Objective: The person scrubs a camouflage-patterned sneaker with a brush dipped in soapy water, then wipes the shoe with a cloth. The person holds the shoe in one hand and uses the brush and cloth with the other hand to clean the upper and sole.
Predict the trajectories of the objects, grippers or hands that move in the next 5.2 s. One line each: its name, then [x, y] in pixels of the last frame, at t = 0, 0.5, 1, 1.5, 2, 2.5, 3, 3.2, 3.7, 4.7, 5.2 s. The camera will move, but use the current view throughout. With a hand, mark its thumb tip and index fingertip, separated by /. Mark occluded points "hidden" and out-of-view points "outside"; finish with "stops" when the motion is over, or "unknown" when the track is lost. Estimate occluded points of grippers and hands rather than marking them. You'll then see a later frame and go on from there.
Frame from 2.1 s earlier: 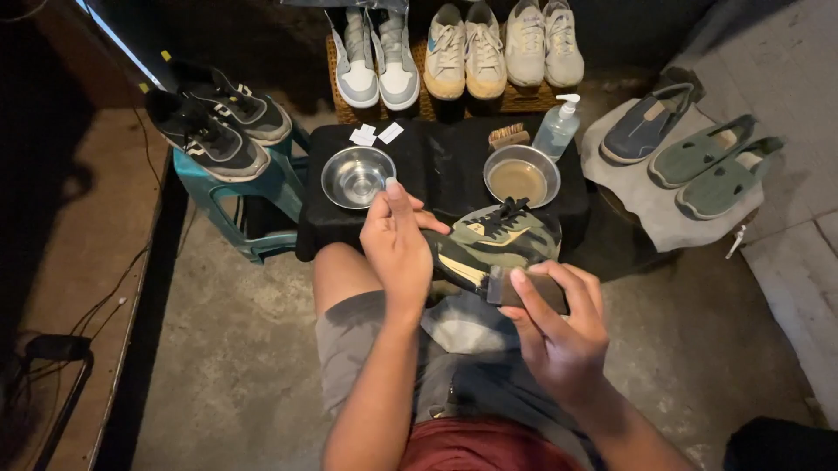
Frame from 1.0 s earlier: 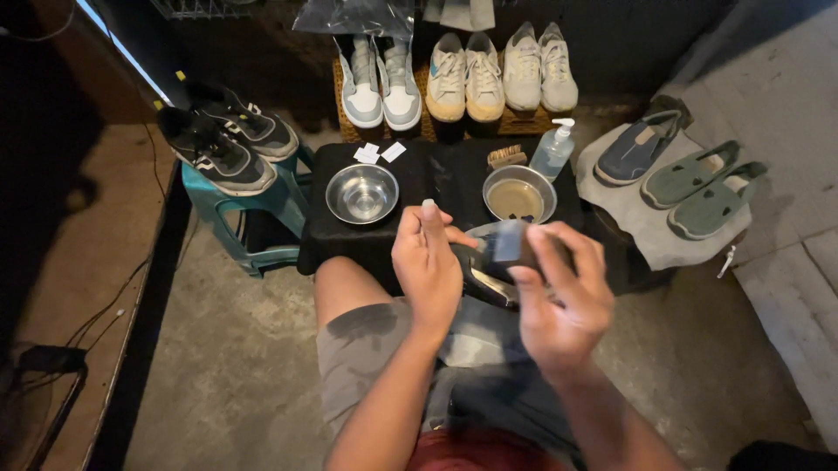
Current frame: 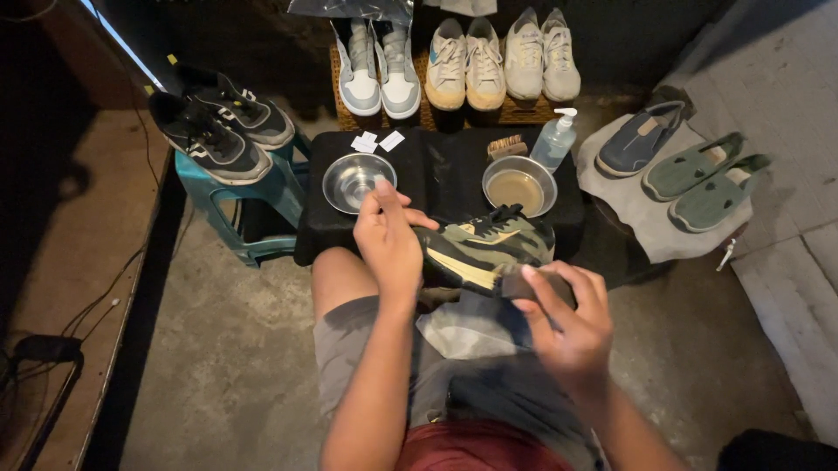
camouflage sneaker: [484, 249] [488, 239] [470, 250] [482, 249] [484, 249] [473, 250] [453, 250] [450, 254] [452, 254] stops
dark scrub brush with black bristles: [532, 284] [488, 274] [536, 277] [548, 264] [545, 265] [559, 267] [565, 277] [569, 278] [573, 282] [562, 281] [515, 282]
left hand: [379, 184]/[408, 205] [390, 191]/[418, 217] [353, 192]/[381, 214] [394, 212]/[430, 217] [423, 208]/[433, 202] [374, 206]/[396, 197] [314, 227]/[374, 198] [299, 245]/[369, 202] [301, 255]/[368, 204] [308, 250]/[372, 207] [321, 243]/[377, 205]
right hand: [522, 296]/[528, 272] [457, 281]/[484, 251] [515, 271]/[534, 264] [530, 256]/[545, 253] [527, 255]/[542, 253] [542, 258]/[559, 255] [604, 259]/[571, 252] [615, 273]/[568, 263] [623, 285]/[572, 264] [595, 278]/[567, 265] [488, 280]/[513, 266]

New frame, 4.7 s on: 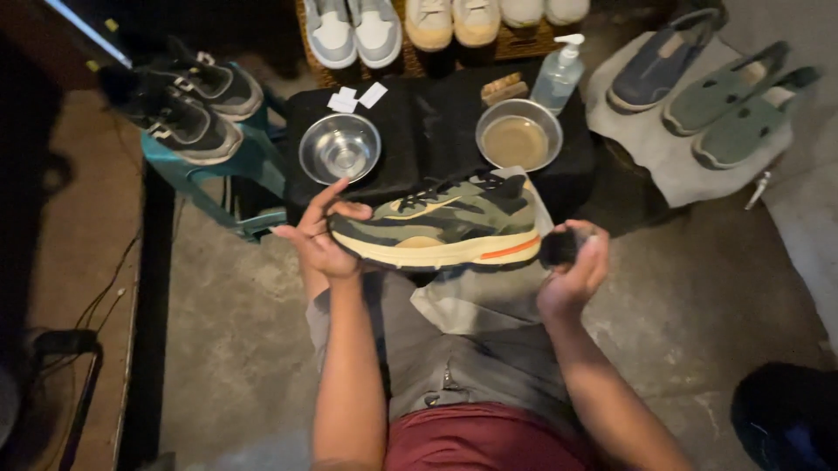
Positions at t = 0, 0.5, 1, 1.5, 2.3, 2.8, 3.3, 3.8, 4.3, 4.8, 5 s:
camouflage sneaker: [440, 225] [443, 225] [444, 223] [444, 226] [436, 205] [435, 202] [439, 189] [438, 183] [438, 187] [437, 200] [436, 208]
dark scrub brush with black bristles: [563, 246] [508, 254] [537, 233] [534, 242] [512, 133] [509, 125] [518, 120] [530, 116] [532, 105] [561, 125] [587, 177]
left hand: [276, 239]/[345, 181] [287, 231]/[349, 179] [306, 213]/[354, 175] [329, 200]/[360, 175] [304, 174]/[338, 156] [290, 179]/[343, 157] [276, 187]/[352, 140] [282, 181]/[354, 132] [282, 186]/[350, 137] [308, 177]/[345, 150] [294, 186]/[341, 157]
right hand: [600, 241]/[569, 227] [478, 254]/[505, 236] [510, 237]/[538, 219] [511, 242]/[528, 220] [512, 139]/[514, 117] [510, 134]/[511, 112] [521, 128]/[526, 106] [533, 124]/[541, 104] [536, 114]/[543, 92] [589, 106]/[551, 106] [640, 148]/[564, 149]

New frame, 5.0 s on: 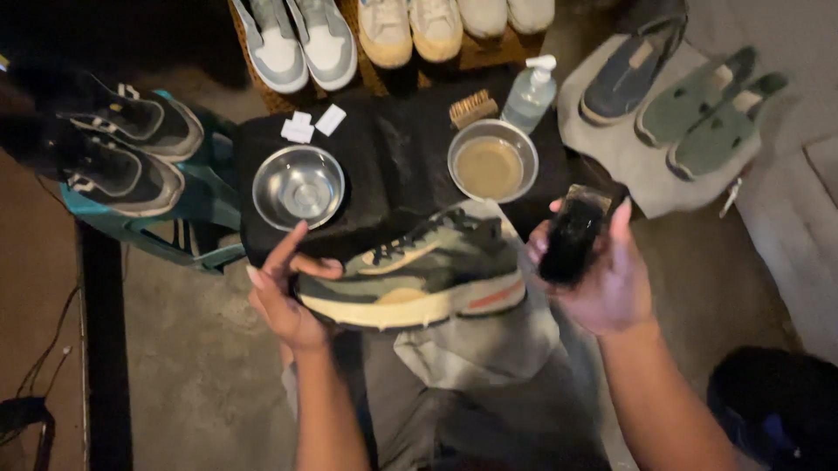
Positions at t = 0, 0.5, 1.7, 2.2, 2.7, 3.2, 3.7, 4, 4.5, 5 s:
camouflage sneaker: [414, 275] [418, 299] [441, 306] [448, 313] [444, 316] [442, 315] [455, 329] [456, 330] [458, 327] [452, 310]
dark scrub brush with black bristles: [576, 235] [542, 289] [540, 274] [533, 293] [502, 319] [505, 326] [534, 306] [517, 343] [516, 322] [523, 317]
left hand: [246, 276]/[300, 225] [256, 304]/[302, 261] [283, 319]/[319, 273] [295, 324]/[331, 279] [301, 322]/[335, 281] [295, 313]/[335, 279] [324, 320]/[359, 292] [333, 326]/[367, 293] [325, 323]/[364, 290] [303, 300]/[339, 278]
right hand: [632, 206]/[549, 203] [552, 274]/[546, 269] [538, 271]/[538, 258] [523, 291]/[528, 277] [481, 313]/[489, 295] [481, 340]/[481, 313] [535, 302]/[529, 282] [505, 338]/[491, 314] [499, 329]/[498, 295] [513, 314]/[510, 300]

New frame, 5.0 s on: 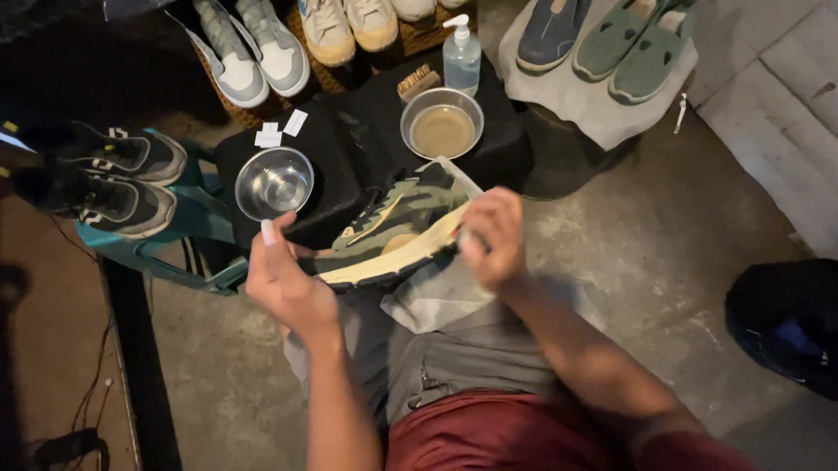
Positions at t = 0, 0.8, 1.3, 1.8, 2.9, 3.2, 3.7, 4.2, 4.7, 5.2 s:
camouflage sneaker: [395, 230] [397, 234] [398, 238] [396, 240] [376, 225] [384, 241] [393, 243] [395, 242] [386, 239] [386, 241]
dark scrub brush with black bristles: [474, 237] [439, 257] [460, 258] [467, 246] [399, 273] [455, 258] [462, 252] [456, 260] [439, 264] [471, 248]
left hand: [258, 234]/[290, 218] [267, 250]/[308, 218] [270, 250]/[314, 218] [268, 251]/[312, 220] [269, 265]/[314, 201] [263, 260]/[305, 199] [300, 267]/[335, 206] [315, 261]/[340, 198] [304, 262]/[334, 197] [297, 258]/[324, 200]
right hand: [462, 234]/[461, 226] [426, 260]/[422, 230] [448, 263]/[440, 238] [461, 250]/[451, 224] [377, 283]/[376, 240] [447, 266]/[438, 235] [451, 255]/[447, 230] [444, 268]/[436, 237] [430, 271]/[420, 235] [474, 269]/[468, 211]

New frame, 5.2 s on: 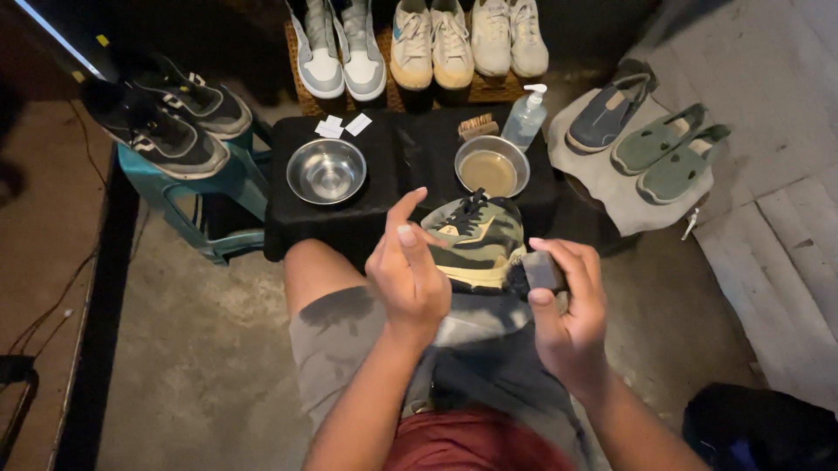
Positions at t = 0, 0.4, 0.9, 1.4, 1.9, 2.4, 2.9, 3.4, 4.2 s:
dark scrub brush with black bristles: [537, 273] [526, 273] [518, 277] [531, 290] [532, 292] [530, 290] [525, 286] stops
left hand: [398, 233]/[426, 193] [422, 236]/[435, 195] [405, 239]/[432, 193] [397, 237]/[424, 194] [399, 240]/[423, 194] [394, 243]/[423, 196] [402, 245]/[428, 196] [420, 247]/[436, 187] [388, 247]/[397, 182]
right hand: [540, 290]/[538, 242] [512, 293]/[526, 250] [493, 297]/[514, 249] [495, 304]/[524, 272] [502, 308]/[529, 275] [505, 309]/[530, 275] [499, 310]/[525, 268] [498, 304]/[522, 252] [490, 304]/[520, 266]

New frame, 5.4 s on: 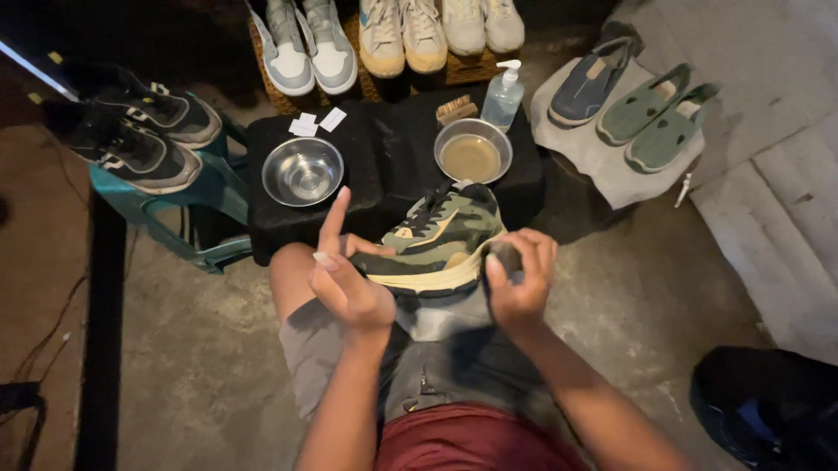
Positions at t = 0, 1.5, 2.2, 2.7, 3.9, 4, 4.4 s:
camouflage sneaker: [435, 243] [419, 238] stops
dark scrub brush with black bristles: [505, 259] [513, 234] [492, 255] [497, 260] [484, 267] [494, 258] [486, 255]
left hand: [312, 255]/[335, 183] [273, 242]/[311, 192] [273, 244]/[316, 195] [271, 244]/[316, 198] [280, 241]/[321, 191] [282, 241]/[323, 192] [289, 234]/[326, 190]
right hand: [489, 260]/[499, 243] [499, 234]/[509, 217] [473, 257]/[479, 233] [483, 269]/[484, 244] [464, 272]/[469, 247] [480, 256]/[484, 237] [467, 253]/[471, 231]

